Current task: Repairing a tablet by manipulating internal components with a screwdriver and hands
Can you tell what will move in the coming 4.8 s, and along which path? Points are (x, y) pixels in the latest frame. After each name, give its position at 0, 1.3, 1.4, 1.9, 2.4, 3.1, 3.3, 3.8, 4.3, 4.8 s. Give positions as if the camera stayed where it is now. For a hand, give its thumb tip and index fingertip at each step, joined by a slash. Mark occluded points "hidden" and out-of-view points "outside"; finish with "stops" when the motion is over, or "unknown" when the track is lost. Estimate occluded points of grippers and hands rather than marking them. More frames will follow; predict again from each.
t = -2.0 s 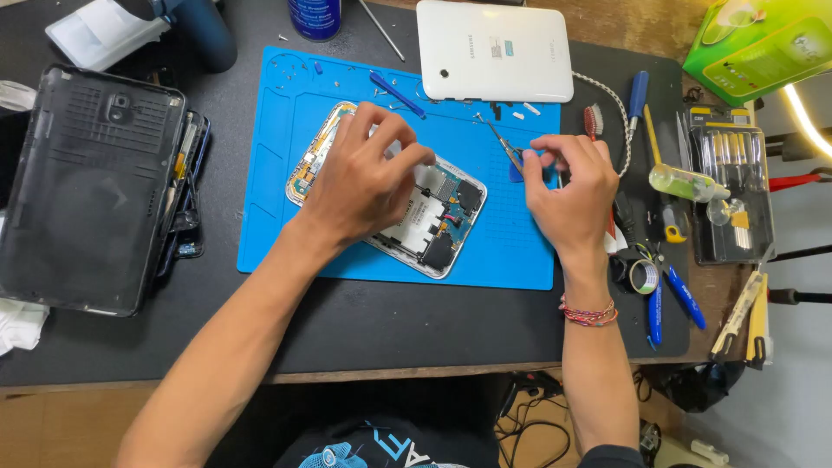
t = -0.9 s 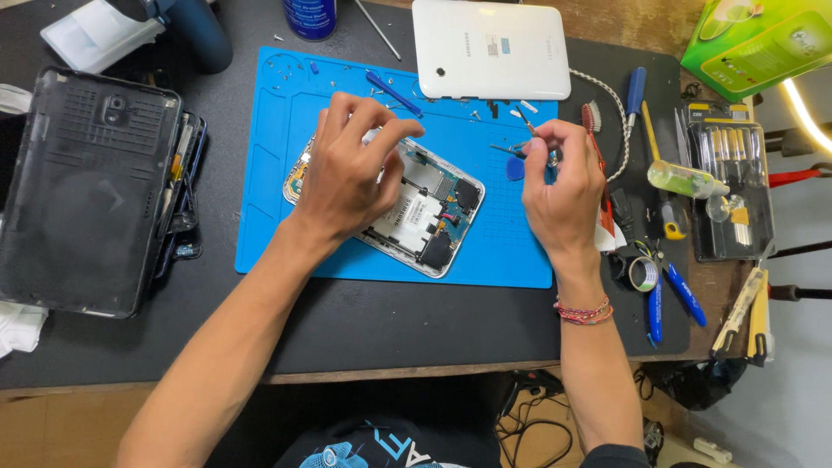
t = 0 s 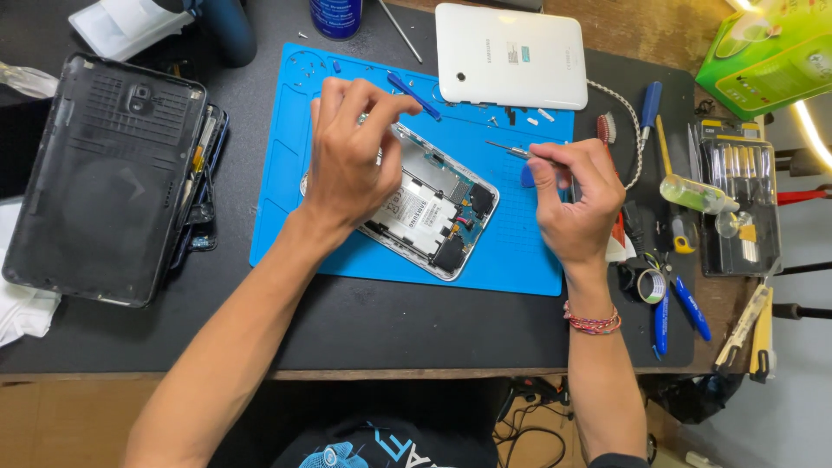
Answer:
silver precision screwdriver: (528, 155) (520, 163) (522, 164) (537, 168) (557, 163) (521, 184) (513, 187) stops
left hand: (378, 131)/(415, 109) (381, 136)/(416, 119) (383, 139)/(418, 122) (407, 156)/(443, 150) (410, 158)/(442, 155) (428, 178)/(450, 185) (424, 174)/(449, 178) stops
right hand: (534, 154)/(534, 151) (522, 160)/(523, 162) (526, 160)/(527, 162) (539, 162)/(542, 159) (544, 168)/(561, 157) (511, 179)/(511, 176) (509, 180)/(507, 181) stops

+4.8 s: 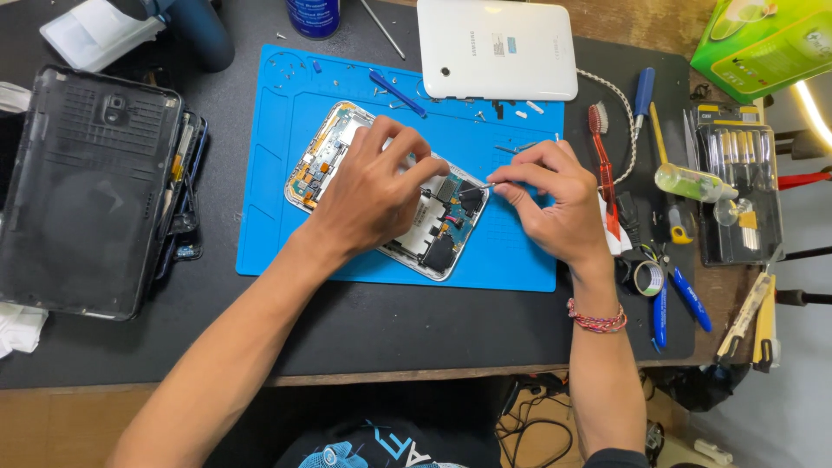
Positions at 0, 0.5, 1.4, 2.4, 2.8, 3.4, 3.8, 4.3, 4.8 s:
silver precision screwdriver: (499, 183) (570, 155) (521, 176) stops
right hand: (493, 179)/(493, 179) (550, 145)/(568, 146) (513, 167)/(517, 163) (502, 167)/(500, 172) (520, 165)/(543, 135) (513, 167)/(526, 145) (519, 168)/(527, 145) (523, 169)/(527, 148) (511, 173)/(524, 154)

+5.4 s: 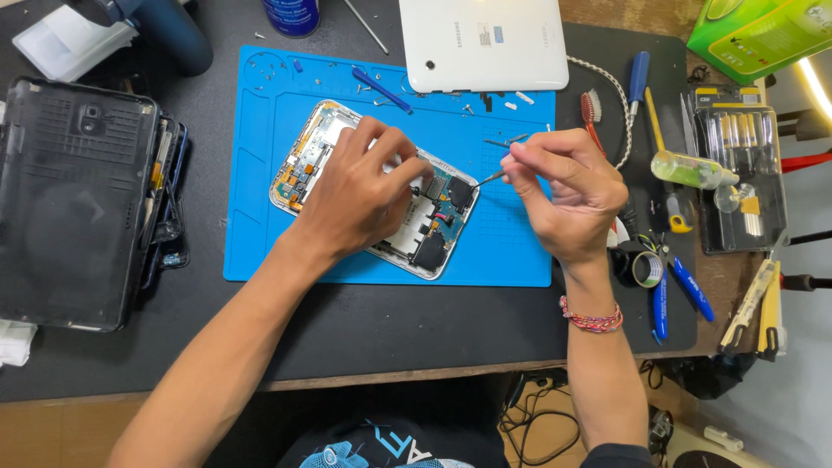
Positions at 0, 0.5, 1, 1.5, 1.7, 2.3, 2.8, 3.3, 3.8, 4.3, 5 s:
silver precision screwdriver: (506, 172) (512, 163) (528, 142) (508, 170) (503, 175) (481, 178) (469, 177) (472, 171) (460, 182) (461, 181) (472, 185)
right hand: (506, 162)/(514, 146) (521, 156)/(530, 134) (531, 137)/(542, 121) (511, 160)/(537, 134) (501, 169)/(530, 146) (483, 174)/(506, 154) (460, 171)/(472, 153) (475, 163)/(493, 140) (460, 183)/(462, 174) (463, 181)/(466, 175) (468, 187)/(474, 172)

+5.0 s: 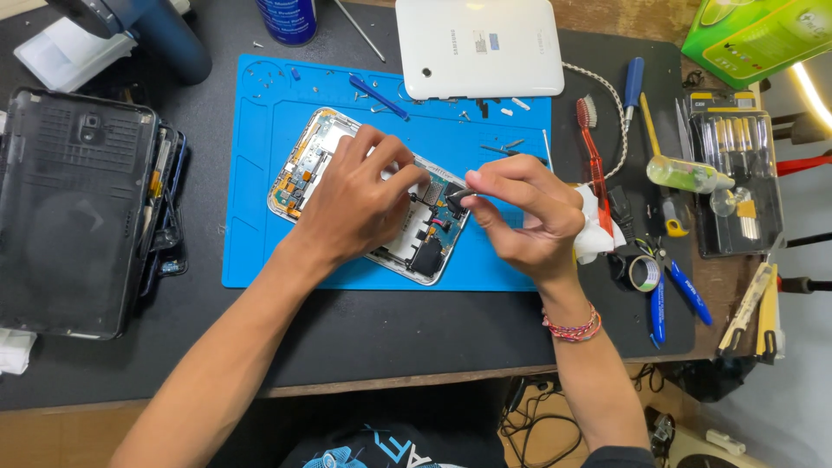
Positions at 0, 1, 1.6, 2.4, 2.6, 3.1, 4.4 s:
right hand: (463, 194)/(468, 179) (466, 187)/(466, 168) (466, 189)/(461, 173) (477, 185)/(472, 169) (465, 190)/(464, 171) (473, 183)/(476, 168) (487, 182)/(489, 169)

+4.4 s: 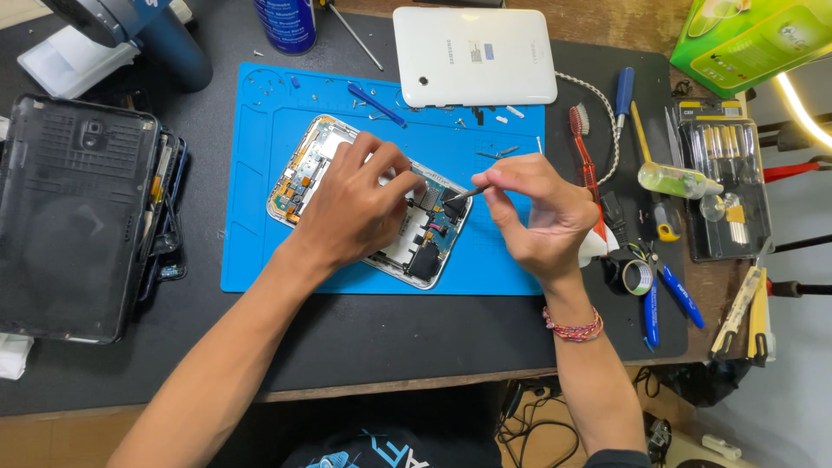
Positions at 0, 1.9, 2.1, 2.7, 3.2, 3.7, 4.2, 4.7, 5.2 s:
silver precision screwdriver: (477, 190) (474, 187) (474, 190) (473, 193) (444, 198) (426, 254) (433, 269) (470, 202) (475, 182)
right hand: (483, 187)/(485, 174) (479, 185)/(490, 166) (472, 190)/(487, 174) (469, 193)/(479, 187) (451, 195)/(460, 191) (429, 211)/(419, 207) (435, 256)/(421, 263) (467, 206)/(469, 199) (470, 183)/(477, 173)

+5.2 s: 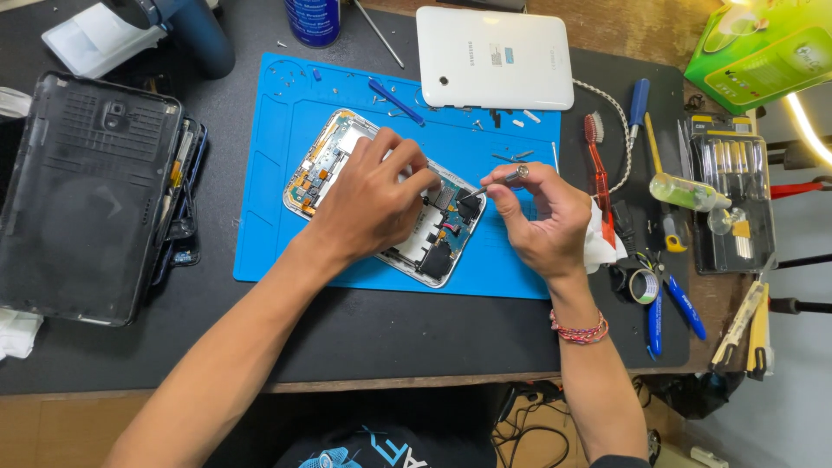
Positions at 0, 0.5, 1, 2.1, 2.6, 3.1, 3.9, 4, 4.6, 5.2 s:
right hand: (490, 184)/(497, 175) (489, 185)/(498, 176) (485, 188)/(492, 180) (483, 188)/(496, 172) (480, 190)/(494, 176) (480, 190)/(489, 168) (476, 187)/(481, 173) (480, 185)/(480, 175) (475, 185)/(494, 158) (494, 182)/(498, 160)

